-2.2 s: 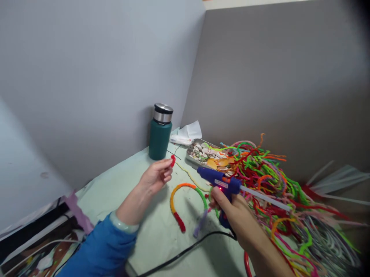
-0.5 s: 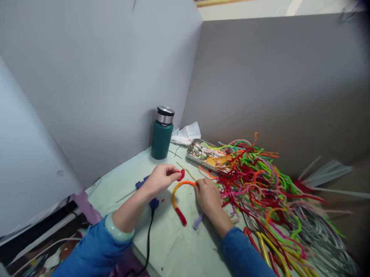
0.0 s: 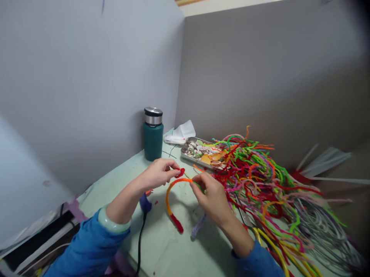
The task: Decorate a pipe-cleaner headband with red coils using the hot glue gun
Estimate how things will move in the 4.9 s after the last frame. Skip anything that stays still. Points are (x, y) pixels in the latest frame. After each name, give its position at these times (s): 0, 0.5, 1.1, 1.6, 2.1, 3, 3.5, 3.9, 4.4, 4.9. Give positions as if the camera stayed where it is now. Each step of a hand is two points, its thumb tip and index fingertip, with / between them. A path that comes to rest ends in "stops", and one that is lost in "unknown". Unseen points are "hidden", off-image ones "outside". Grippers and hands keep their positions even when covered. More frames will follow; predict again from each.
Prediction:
rainbow pipe-cleaner headband: (184, 180) (186, 179) (186, 180) (186, 179) (192, 174) (192, 181) (191, 181) (190, 179) (189, 164) (193, 171)
red pipe-cleaner coil: (181, 172) (184, 173) (184, 175) (185, 175) (189, 170) (195, 177) (195, 179) (194, 177) (187, 159) (189, 166)
left hand: (182, 172)/(181, 176) (182, 172)/(184, 175) (183, 175)/(184, 178) (185, 173)/(185, 177) (187, 170)/(191, 168) (194, 182)/(194, 184) (195, 181)/(194, 185) (194, 179)/(193, 181) (183, 164)/(185, 166) (193, 168)/(190, 169)
right hand: (194, 183)/(194, 185) (194, 182)/(195, 184) (194, 182)/(194, 184) (194, 180)/(195, 181) (198, 178)/(199, 177) (199, 177)/(199, 179) (200, 179)/(200, 184) (199, 178)/(198, 180) (201, 178)/(202, 187) (199, 176)/(196, 177)

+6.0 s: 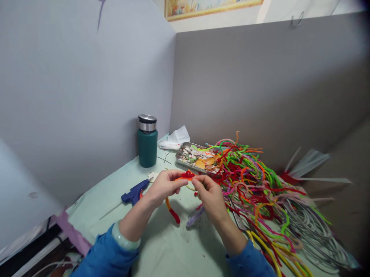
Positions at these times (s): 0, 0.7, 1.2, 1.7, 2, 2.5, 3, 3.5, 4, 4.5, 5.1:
rainbow pipe-cleaner headband: (187, 178) (184, 184) (185, 181) (185, 175) (183, 173) (173, 169) (178, 161) (189, 152) (201, 158) (202, 187) (197, 183)
red pipe-cleaner coil: (188, 175) (189, 180) (186, 177) (187, 170) (185, 169) (175, 165) (182, 157) (197, 150) (208, 155) (201, 183) (195, 179)
left hand: (190, 180)/(191, 178) (190, 184)/(184, 178) (186, 181)/(180, 173) (178, 177)/(177, 183) (175, 174)/(175, 181) (159, 175)/(162, 179) (167, 188)/(165, 192) (183, 182)/(179, 181) (193, 192)/(188, 186) (188, 208)/(188, 205) (185, 206)/(185, 208)
right hand: (195, 179)/(193, 182) (193, 181)/(194, 185) (191, 184)/(192, 176) (195, 176)/(196, 179) (194, 178)/(192, 182) (184, 187)/(182, 192) (188, 189)/(187, 188) (193, 185)/(192, 184) (198, 194)/(197, 198) (208, 218)/(207, 218) (211, 218)/(211, 230)

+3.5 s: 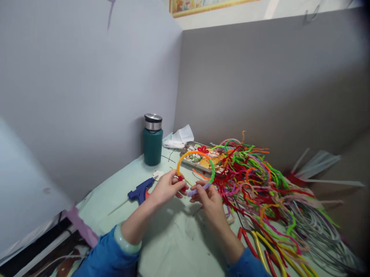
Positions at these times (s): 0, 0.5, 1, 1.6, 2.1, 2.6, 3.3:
rainbow pipe-cleaner headband: (195, 152) (206, 159) (208, 187) (202, 183) (205, 182) (204, 188) (203, 195)
red pipe-cleaner coil: (203, 150) (214, 156) (206, 183) (200, 179) (206, 178) (205, 184) (199, 189)
left hand: (189, 182)/(184, 180) (199, 192)/(193, 185) (193, 207)/(193, 204) (190, 205)/(189, 207) (191, 207)/(190, 202) (188, 203)/(189, 195) (193, 199)/(194, 193)
right hand: (198, 185)/(198, 184) (203, 194)/(202, 197) (213, 217)/(211, 218) (216, 218)/(216, 229) (219, 216)/(222, 229) (222, 218)/(222, 228) (219, 221)/(221, 233)

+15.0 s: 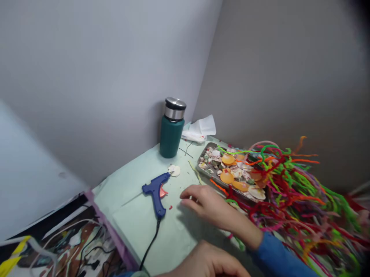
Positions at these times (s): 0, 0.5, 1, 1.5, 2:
blue hot glue gun: (156, 187) (164, 186) (214, 214) (286, 255) (272, 239)
rainbow pipe-cleaner headband: outside outside hidden (213, 194) (213, 189)
right hand: (182, 202)/(180, 202) (160, 206)/(167, 183) (222, 248)/(221, 264) outside/(263, 271) (270, 264)/(244, 247)

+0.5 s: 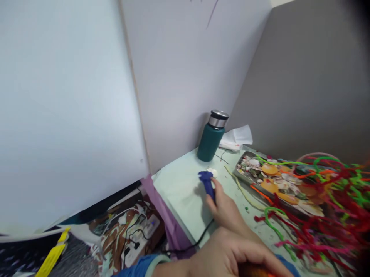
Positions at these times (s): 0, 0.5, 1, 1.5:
blue hot glue gun: (207, 182) (263, 207) (353, 256) (334, 238)
rainbow pipe-cleaner headband: (254, 271) (251, 179) (264, 185) (262, 185)
red pipe-cleaner coil: hidden (240, 168) (258, 178) (259, 180)
left hand: outside (231, 184)/(230, 180) (255, 184)/(250, 184) (252, 184)/(250, 186)
right hand: (207, 196)/(210, 179) (277, 230)/(275, 246) (362, 272)/(323, 265) (331, 250)/(299, 239)

